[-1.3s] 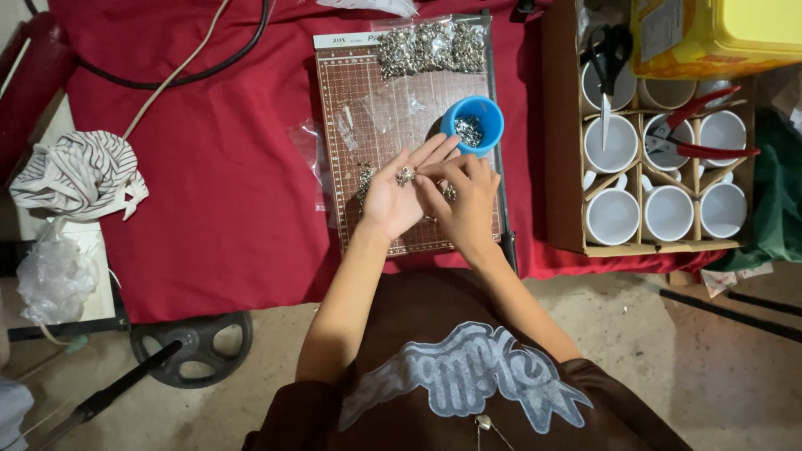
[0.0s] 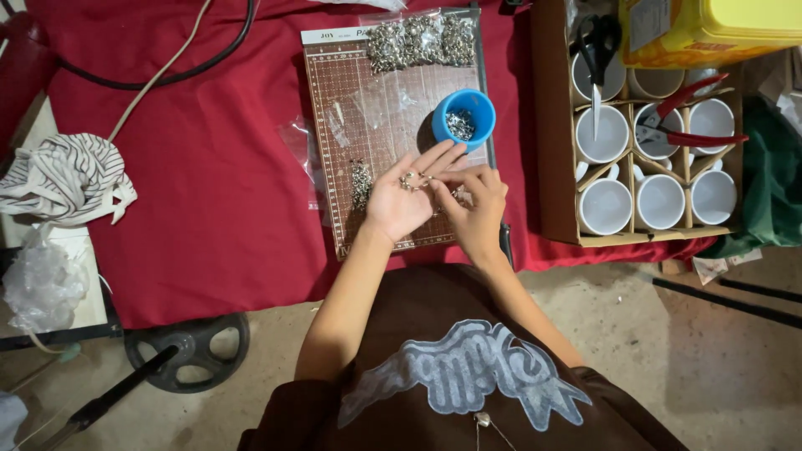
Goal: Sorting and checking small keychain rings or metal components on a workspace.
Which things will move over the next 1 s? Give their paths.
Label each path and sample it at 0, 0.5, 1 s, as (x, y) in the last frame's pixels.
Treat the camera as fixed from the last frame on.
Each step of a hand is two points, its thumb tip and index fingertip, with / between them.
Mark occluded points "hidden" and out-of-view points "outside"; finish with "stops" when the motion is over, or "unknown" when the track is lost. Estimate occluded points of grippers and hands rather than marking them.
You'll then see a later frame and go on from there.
left hand: (408, 152)/(449, 141) (392, 145)/(431, 129) (397, 147)/(436, 131)
right hand: (436, 185)/(443, 178) (452, 191)/(458, 184) (437, 184)/(444, 178)

